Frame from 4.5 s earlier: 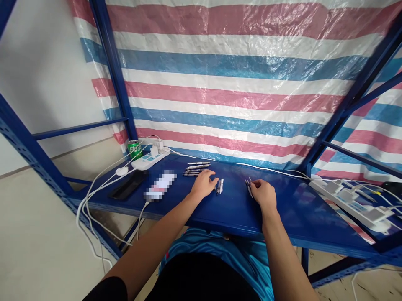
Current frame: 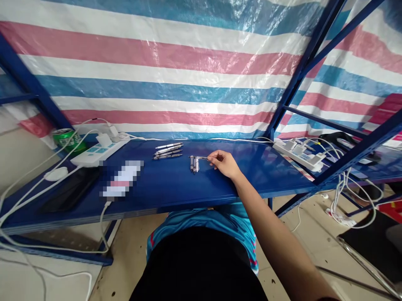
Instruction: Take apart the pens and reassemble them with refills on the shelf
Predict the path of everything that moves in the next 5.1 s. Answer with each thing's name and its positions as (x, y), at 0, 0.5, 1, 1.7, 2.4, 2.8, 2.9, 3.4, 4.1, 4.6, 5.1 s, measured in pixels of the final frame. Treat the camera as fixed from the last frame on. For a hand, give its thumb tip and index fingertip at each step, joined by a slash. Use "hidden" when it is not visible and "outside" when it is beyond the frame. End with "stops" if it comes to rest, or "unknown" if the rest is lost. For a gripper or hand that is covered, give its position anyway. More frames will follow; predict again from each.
dark pen: (206, 158) (206, 158) (207, 158) (204, 161) (204, 162) (203, 162) (203, 163) (204, 162) (217, 152) (226, 160) (226, 155)
gray pen barrel: hidden hidden hidden hidden hidden hidden hidden hidden (185, 158) (187, 164) (190, 164)
right hand: (208, 159)/(210, 160) (208, 159)/(210, 160) (211, 152)/(212, 158) (204, 165)/(206, 162) (205, 162)/(206, 161) (205, 164)/(203, 162) (204, 164)/(203, 165) (205, 163)/(206, 163) (217, 156)/(216, 152) (228, 156)/(227, 156) (220, 162)/(220, 156)

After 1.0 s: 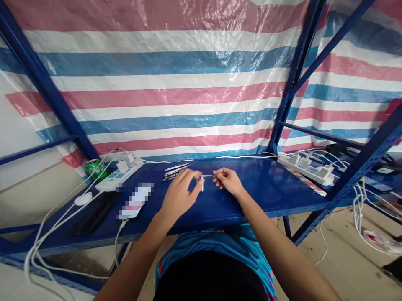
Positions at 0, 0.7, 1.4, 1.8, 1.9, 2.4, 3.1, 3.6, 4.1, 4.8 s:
dark pen: (211, 176) (207, 179) (208, 181) (207, 181) (206, 181) (207, 181) (220, 170) (231, 176) (230, 171) hidden
dark pen: (171, 177) (171, 177) (171, 177) (171, 177) (171, 177) (171, 177) (171, 177) (171, 177) (171, 177) (178, 172)
left hand: (203, 184)/(203, 173) (204, 183)/(208, 182) (203, 183)/(207, 180) (203, 184)/(207, 181) (204, 185)/(207, 182) (203, 184)/(207, 181) (194, 177)/(195, 172) (196, 178)/(195, 176) (202, 189)/(204, 179) (183, 177)/(187, 176)
right hand: (213, 171)/(215, 176) (207, 184)/(210, 180) (208, 180)/(210, 179) (208, 182)/(207, 180) (208, 183)/(207, 183) (209, 182)/(209, 181) (220, 173)/(218, 169) (232, 172)/(231, 172) (225, 179)/(225, 172) (224, 179)/(223, 173)

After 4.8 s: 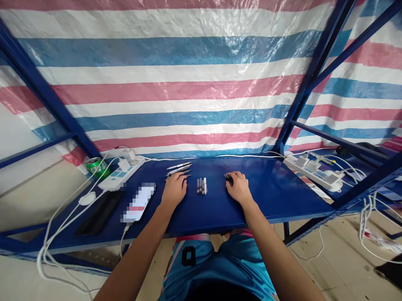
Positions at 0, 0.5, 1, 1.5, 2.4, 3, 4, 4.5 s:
dark pen: (181, 175) (186, 178) (204, 184) (205, 187) (209, 174) (229, 176) (232, 187) (235, 191)
gray pen barrel: hidden hidden hidden hidden (185, 179) (193, 187) stops
left hand: (187, 180)/(190, 177) (183, 179)/(187, 176) (201, 187)/(204, 185) (200, 188)/(204, 186) (189, 178)/(192, 175) (193, 178)/(193, 177) (201, 195)/(202, 183) (191, 181)/(190, 171)
right hand: (228, 182)/(227, 176) (227, 175)/(228, 170) (206, 181)/(208, 186) (207, 187)/(206, 182) (219, 176)/(222, 176) (234, 170)/(237, 173) (227, 191)/(231, 177) (229, 185)/(232, 176)

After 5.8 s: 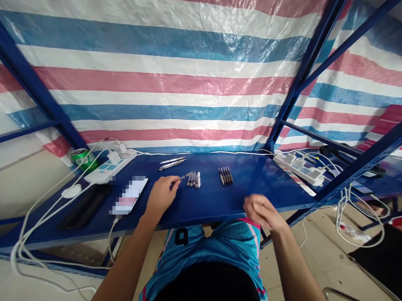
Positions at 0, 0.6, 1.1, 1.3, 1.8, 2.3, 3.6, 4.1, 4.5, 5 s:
dark pen: (181, 178) (170, 181) (173, 177) (188, 176) (199, 171) (202, 177) (213, 165) (221, 167) (222, 169) (222, 171)
gray pen barrel: hidden hidden hidden hidden hidden hidden (181, 172) (182, 179) (185, 181) (186, 181)
left hand: (180, 181)/(182, 179) (166, 183)/(167, 182) (169, 181)/(170, 179) (183, 179)/(185, 177) (193, 173)/(195, 171) (194, 178)/(196, 176) (184, 172)/(183, 168) (186, 177)/(185, 172) (188, 178)/(188, 176) (188, 177)/(188, 175)
right hand: (255, 204)/(250, 212) (266, 221)/(266, 225) unknown

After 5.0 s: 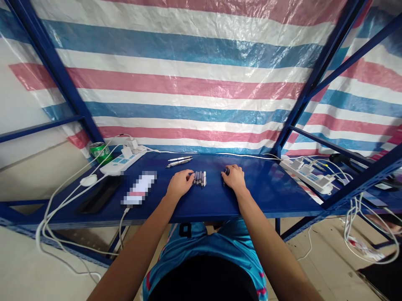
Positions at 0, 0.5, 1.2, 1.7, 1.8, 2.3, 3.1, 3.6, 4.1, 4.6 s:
white and black pen: (180, 161) (180, 161) (183, 161) (181, 161) (180, 160) (211, 186) stops
left hand: (194, 175)/(194, 173) (193, 174)/(193, 173) (177, 167)/(179, 163) (177, 166)/(177, 162) (178, 163)/(178, 160) (203, 188)/(207, 185) (202, 193)/(204, 191) (201, 190)/(204, 183) stops
right hand: (223, 172)/(225, 167) (214, 182)/(224, 167) (218, 175)/(226, 165) (220, 173)/(225, 168) (220, 173)/(225, 167) (218, 182)/(216, 189) (215, 193)/(215, 192) stops

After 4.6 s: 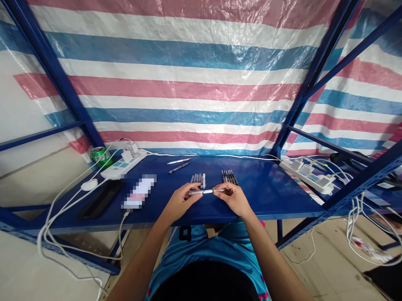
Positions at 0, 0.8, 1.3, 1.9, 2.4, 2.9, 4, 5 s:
white and black pen: (209, 191) (222, 179) (225, 176) (229, 172) (239, 178) (238, 178) hidden hidden
gray and black pen: (179, 168) (179, 168) (179, 168) (179, 168) (179, 168) (181, 167) (209, 193) (209, 192)
white pen barrel: hidden (193, 181) (185, 179) (190, 181) (191, 181) (190, 183) hidden hidden
left hand: (200, 193)/(203, 187) (188, 184)/(189, 183) (187, 180)/(185, 181) (193, 189)/(192, 182) (194, 188)/(193, 182) (178, 173)/(179, 169) (201, 193)/(204, 194) (203, 195)/(205, 190)
right hand: (215, 195)/(216, 192) (227, 184)/(228, 183) (229, 182)/(230, 184) (234, 180)/(234, 180) (241, 178)/(242, 180) (243, 177)/(240, 178) (215, 195)/(214, 192) (215, 196)/(213, 192)

